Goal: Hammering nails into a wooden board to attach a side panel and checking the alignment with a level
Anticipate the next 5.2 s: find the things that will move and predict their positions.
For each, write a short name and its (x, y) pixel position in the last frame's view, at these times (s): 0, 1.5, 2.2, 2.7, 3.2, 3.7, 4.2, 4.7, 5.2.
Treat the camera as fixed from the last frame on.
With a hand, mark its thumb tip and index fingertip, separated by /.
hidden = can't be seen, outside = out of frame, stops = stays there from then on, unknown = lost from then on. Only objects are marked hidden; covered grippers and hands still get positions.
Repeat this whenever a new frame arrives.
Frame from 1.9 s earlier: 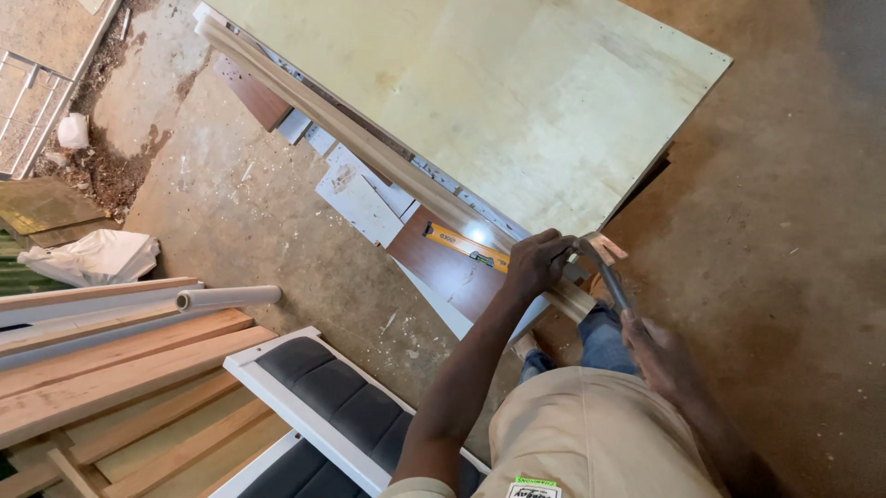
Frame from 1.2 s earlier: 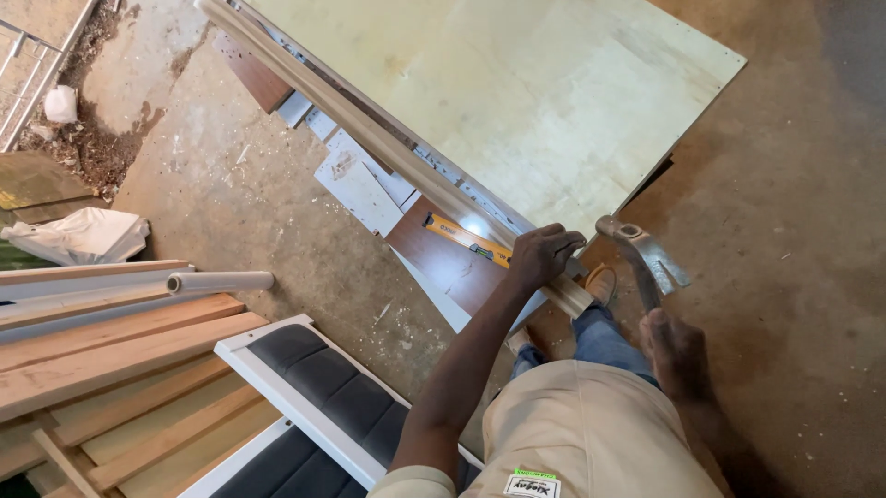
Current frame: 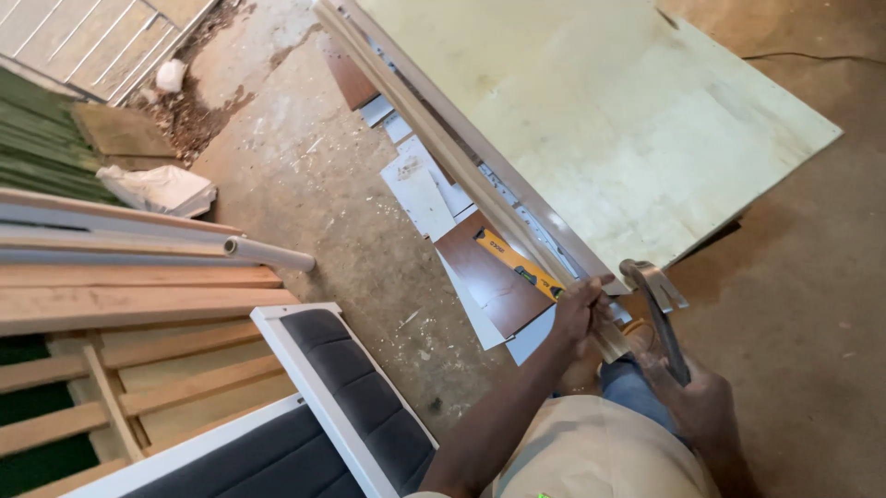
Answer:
claw hammer: (659, 318) (718, 308) (719, 323) (690, 316) (637, 291) (633, 278) (637, 273) (636, 280) (660, 269)
left hand: (602, 281)/(614, 280) (654, 361)/(657, 348) (600, 255)/(604, 256) stops
right hand: (650, 354)/(651, 373) (670, 348)/(663, 354) (678, 355)/(663, 367) (659, 352)/(646, 370) (653, 328)/(634, 355) (652, 315)/(638, 349) (658, 310)/(645, 340) (654, 309)/(646, 353) (673, 301)/(662, 351)

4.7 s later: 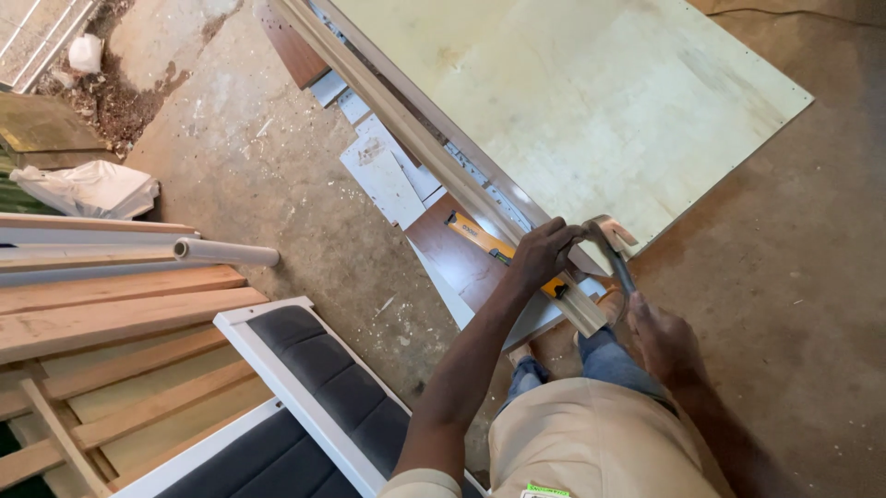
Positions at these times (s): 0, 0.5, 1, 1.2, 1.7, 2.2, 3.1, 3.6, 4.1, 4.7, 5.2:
claw hammer: (617, 261) (643, 252) (610, 263) (633, 262) (624, 261) (657, 274) (612, 262) (491, 281) (513, 303) (571, 282) (562, 298)
small bunch of steel nails: hidden hidden hidden hidden hidden hidden (545, 271) (497, 295) (441, 324) (478, 288) (528, 173)
left hand: (579, 237)/(582, 229) (580, 237)/(584, 233) (581, 238)/(583, 233) (582, 236)/(584, 230) (559, 206)/(535, 210) (562, 204)/(536, 210) (528, 244)/(555, 243) (479, 286)/(508, 289) (449, 328)/(459, 312) (505, 293)/(511, 283) (540, 187)/(541, 184)
right hand: (637, 291)/(629, 334) (657, 286)/(646, 335) (631, 295)/(632, 344) (643, 297)/(634, 347) (643, 293)/(634, 342) (642, 305)/(627, 334) (604, 297)/(619, 310) (483, 314)/(496, 317) (461, 321)/(459, 343) (519, 293)/(508, 304) (519, 295)/(497, 301)

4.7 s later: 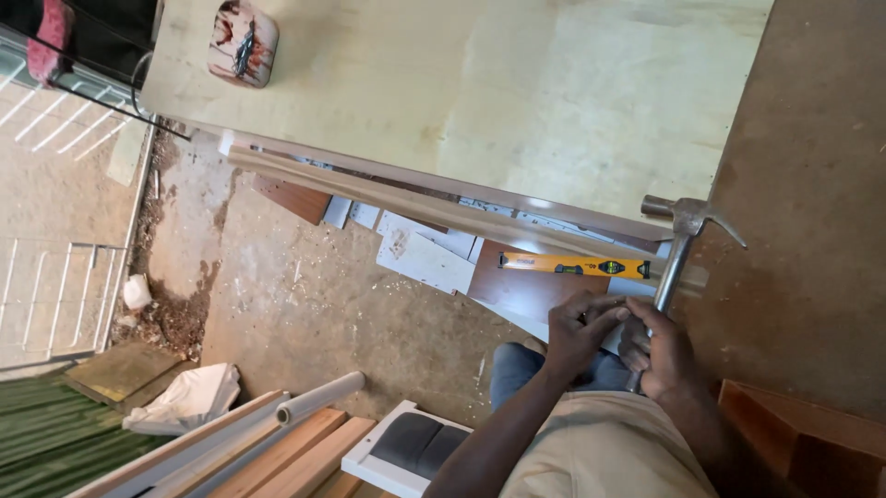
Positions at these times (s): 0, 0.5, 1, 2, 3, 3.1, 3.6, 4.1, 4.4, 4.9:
claw hammer: (674, 263) (674, 282) (646, 287) (597, 241) (606, 234) (595, 239) (597, 232) (610, 226) (594, 234) (597, 228)
small bunch of steel nails: (592, 317) (567, 191) (561, 199) hidden hidden hidden hidden hidden hidden hidden
left hand: (623, 308)/(621, 295) (586, 196)/(584, 194) (574, 201)/(576, 202) (572, 199)/(579, 200) (571, 202)/(577, 204) (571, 202)/(576, 203) (550, 187)/(552, 188) (552, 190)/(556, 188) (553, 190)/(556, 187) (516, 211)/(528, 214)
right hand: (631, 299)/(626, 316) (630, 302)/(612, 318) (603, 310)/(589, 328) (596, 270)/(572, 301) (598, 272)/(587, 305) (585, 284)/(594, 294) (593, 266)/(598, 293) (613, 279)/(616, 279) (613, 271)/(616, 276) (608, 254)/(617, 300)

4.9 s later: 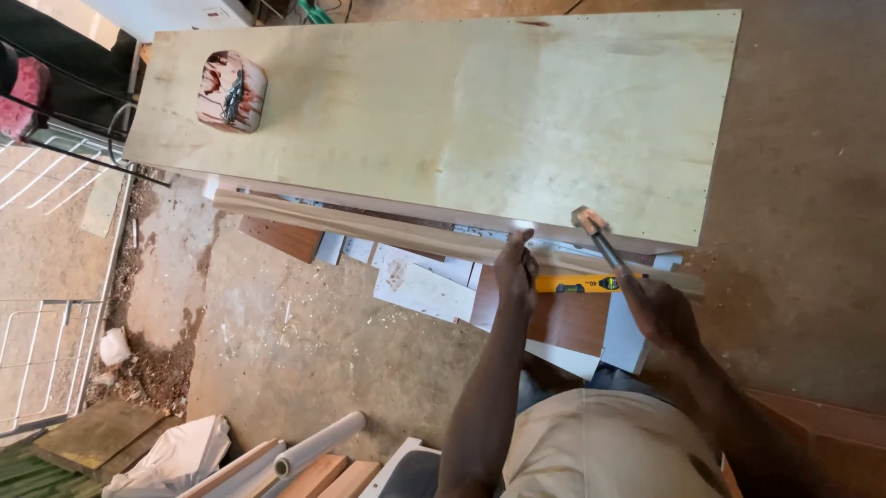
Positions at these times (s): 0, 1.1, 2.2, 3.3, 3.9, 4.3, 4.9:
claw hammer: (605, 246) (484, 327) (586, 298) (514, 256) (524, 251) (530, 251) (533, 240)
left hand: (523, 234)/(534, 236) (471, 344)/(480, 348) (516, 238)/(510, 241) (514, 215)/(516, 216) (510, 212)/(515, 216) (509, 217)/(508, 215) (505, 212)/(501, 214)
right hand: (620, 271)/(632, 315) (467, 368)/(472, 371) (536, 322)/(524, 328) (503, 281)/(486, 304) (517, 275)/(495, 301) (519, 281)/(500, 305) (525, 271)/(497, 303)

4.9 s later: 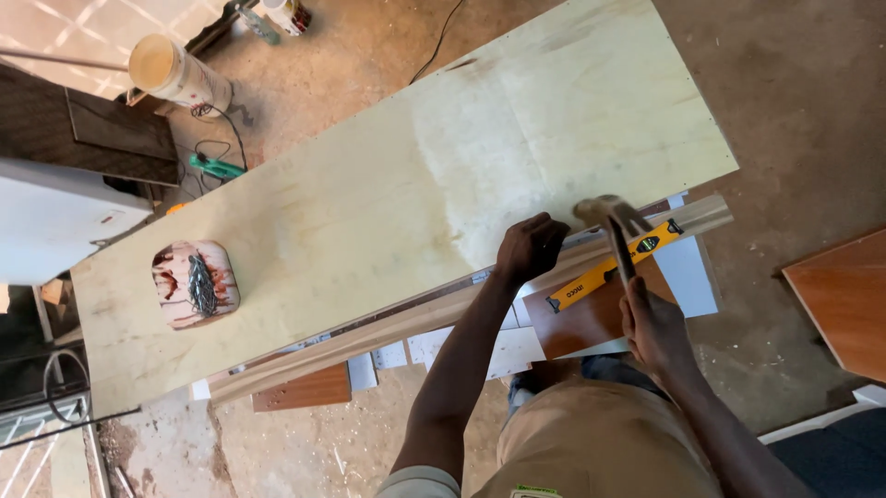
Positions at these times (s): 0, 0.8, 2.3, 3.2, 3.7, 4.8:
claw hammer: (619, 246) (612, 246) (597, 259) (622, 273) (577, 266) (568, 268)
left hand: (557, 236)/(555, 240) (550, 237)/(554, 222) (585, 304)/(584, 301) (538, 245)/(537, 245) (539, 247)/(539, 245) (520, 246)/(522, 241)
right hand: (634, 279)/(623, 327) (625, 276)/(625, 323) (589, 310)/(599, 323) (607, 312)/(619, 328) (590, 300)/(589, 332) (582, 316)/(590, 316)

